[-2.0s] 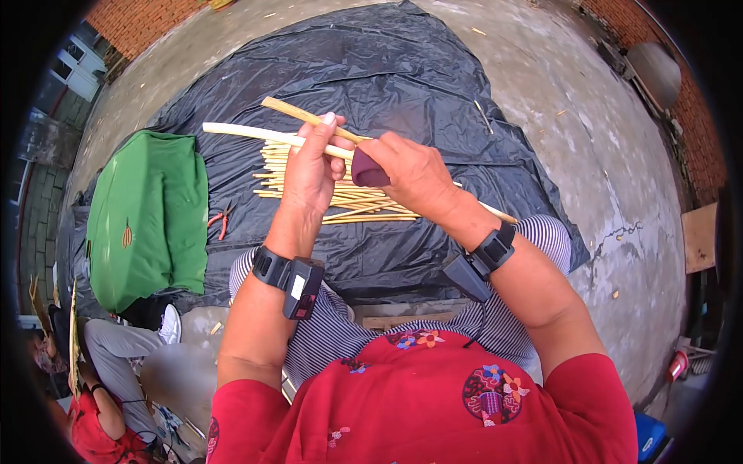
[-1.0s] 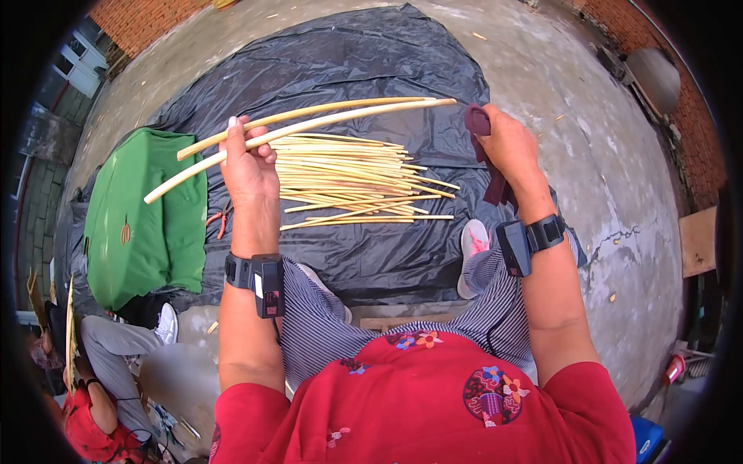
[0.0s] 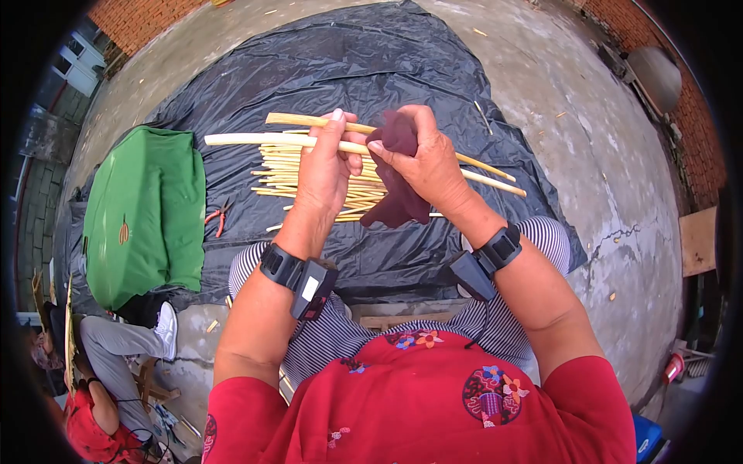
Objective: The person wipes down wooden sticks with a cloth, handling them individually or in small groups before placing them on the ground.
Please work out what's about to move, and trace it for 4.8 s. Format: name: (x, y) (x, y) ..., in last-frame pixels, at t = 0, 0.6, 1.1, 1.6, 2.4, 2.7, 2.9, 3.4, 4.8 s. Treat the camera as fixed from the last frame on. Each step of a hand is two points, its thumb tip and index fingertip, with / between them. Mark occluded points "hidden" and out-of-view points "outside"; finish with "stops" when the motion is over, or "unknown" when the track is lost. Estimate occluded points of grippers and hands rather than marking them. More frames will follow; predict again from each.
pair of pale yellow sticks: (362, 139) (365, 144) (364, 142) (363, 141) (313, 131) (298, 129) (295, 129) (340, 139) (322, 141)
maroon cloth: (395, 180) (402, 182) (400, 178) (393, 199) (445, 181) (460, 182) (476, 176) (424, 170) (458, 195)
left hand: (336, 113)/(351, 118) (341, 115)/(358, 123) (338, 115)/(355, 122) (335, 114)/(352, 122) (240, 118)/(262, 118) (222, 125)/(244, 122) (218, 127)/(239, 125) (301, 114)/(319, 117) (265, 113)/(287, 116)
right hand: (372, 150)/(401, 114) (389, 135)/(405, 108) (390, 136)/(396, 116) (378, 161)/(381, 143) (441, 146)/(440, 132) (463, 137)/(459, 118) (479, 132)/(478, 114) (417, 141)/(416, 115) (442, 161)/(441, 152)

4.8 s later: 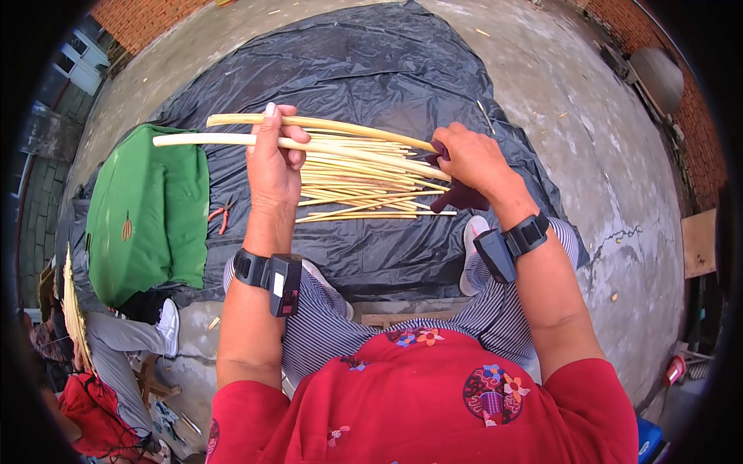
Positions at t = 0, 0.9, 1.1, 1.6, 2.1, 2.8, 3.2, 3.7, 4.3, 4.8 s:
pair of pale yellow sticks: (325, 136) (294, 136) (288, 137) (316, 136) (362, 144) (398, 125) (416, 126) (417, 126) (415, 128) (397, 138)
maroon cloth: (460, 191) (484, 190) (486, 193) (444, 174) (404, 200) (416, 191) (424, 187) (431, 190) (434, 190) (428, 177)
left hand: (269, 108)/(291, 112) (213, 124)/(234, 123) (206, 127)/(225, 126) (271, 110)/(287, 116) (373, 113)/(373, 117) (369, 114)/(357, 100) (401, 142)/(401, 142) (412, 157)/(414, 171) (417, 166)/(417, 170) (414, 152)/(410, 162)
right hand: (444, 158)/(442, 148) (484, 146)/(484, 136) (484, 147)/(485, 140) (428, 145)/(429, 128) (378, 176)/(380, 147) (393, 155)/(393, 142) (407, 136)/(404, 127) (405, 135)/(402, 132) (403, 139)/(401, 134) (404, 127)/(405, 116)

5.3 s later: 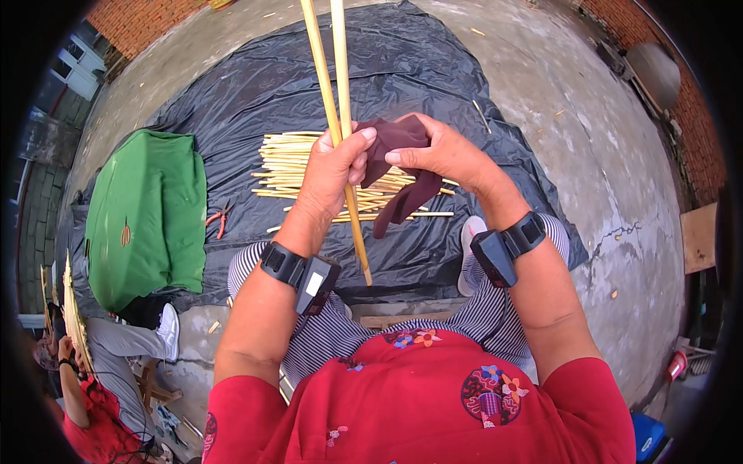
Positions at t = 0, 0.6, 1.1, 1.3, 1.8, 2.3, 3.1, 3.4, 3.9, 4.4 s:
pair of pale yellow sticks: (341, 137) (282, 127) (305, 133) (340, 132) (370, 141) (380, 152) (391, 155) (394, 155) (411, 150) (422, 153)
maroon cloth: (401, 160) (387, 146) (413, 118) (414, 124) (405, 126) (403, 146) (394, 132) (399, 130) (426, 114) (457, 100)
left hand: (370, 131)/(362, 134) (304, 107)/(301, 116) (327, 117)/(329, 119) (362, 128)/(364, 134) (388, 148)/(391, 156) (399, 168)/(399, 170) (413, 166)/(413, 180) (414, 169)/(414, 181) (424, 178)/(419, 187) (428, 188)/(421, 197)
right hand: (388, 159)/(391, 137) (412, 146)/(412, 143) (454, 84)/(429, 81) (441, 92)/(415, 89) (426, 100)/(401, 101) (392, 136)/(395, 127) (401, 121)/(390, 110) (406, 113)/(396, 105) (437, 92)/(427, 86) (475, 76)/(464, 70)

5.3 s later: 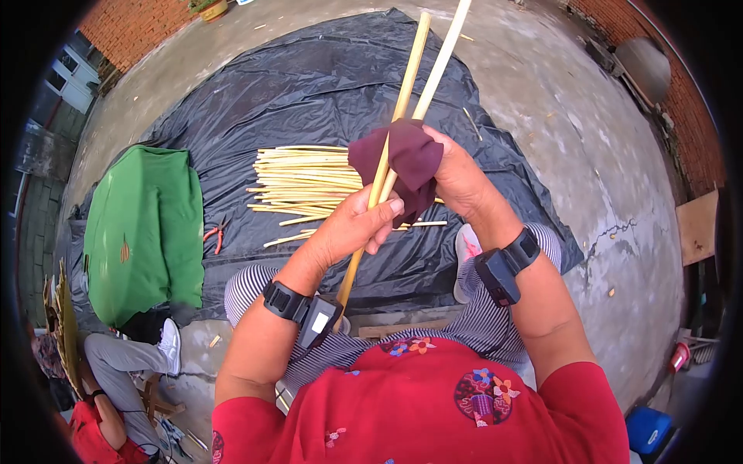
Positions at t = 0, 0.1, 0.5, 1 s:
maroon cloth: (404, 158) (404, 161) (399, 161) (387, 163)
right hand: (403, 144)/(389, 130) (402, 145)/(388, 131) (395, 147)/(380, 134) (383, 150)/(372, 137)

